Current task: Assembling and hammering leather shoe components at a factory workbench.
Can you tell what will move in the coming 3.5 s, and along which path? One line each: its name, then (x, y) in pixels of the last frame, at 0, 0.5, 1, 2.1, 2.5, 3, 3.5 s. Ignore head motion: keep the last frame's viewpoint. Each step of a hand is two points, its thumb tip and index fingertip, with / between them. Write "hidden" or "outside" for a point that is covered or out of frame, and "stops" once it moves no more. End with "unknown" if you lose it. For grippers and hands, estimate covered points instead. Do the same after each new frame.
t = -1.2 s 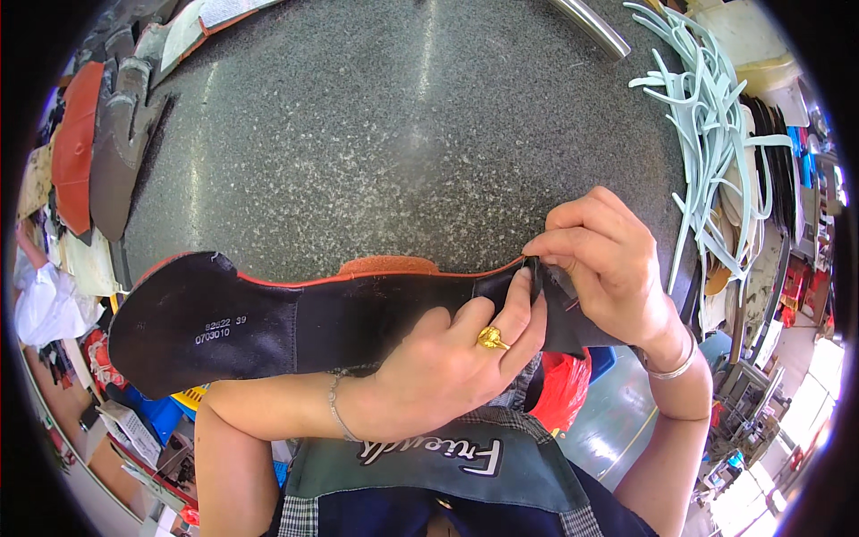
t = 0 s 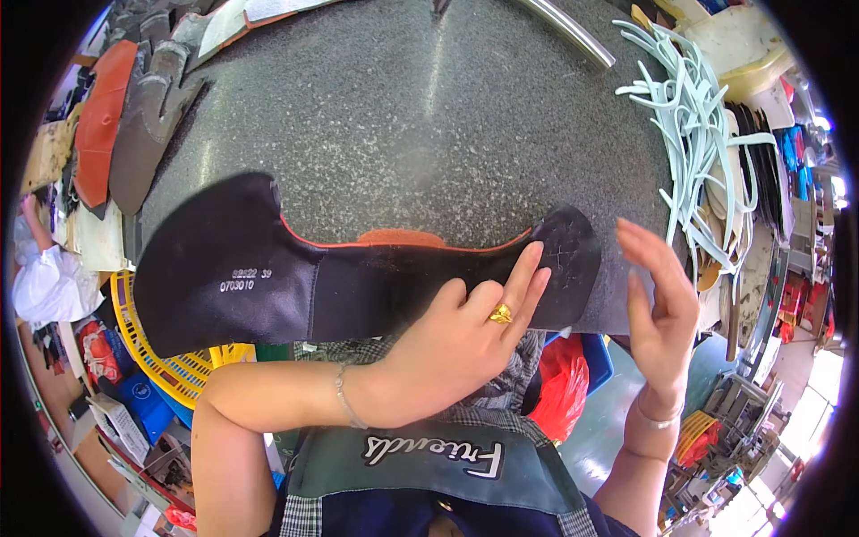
red leather shoe upper with black lining: (376, 289) (380, 305) (389, 312) (391, 266) (449, 84) (316, 222) (330, 243)
left hand: (493, 328)/(538, 274) (502, 320)/(543, 276) (503, 323)/(541, 282) (375, 338)/(413, 308) (357, 257)/(347, 130) (211, 183)/(205, 127) (363, 318)/(364, 222)
right hand: (627, 268)/(622, 238) (577, 245)/(576, 232) (561, 224)/(586, 202) (516, 328)/(579, 220) (462, 245)/(456, 180) (460, 226)/(461, 212) (434, 244)/(457, 98)

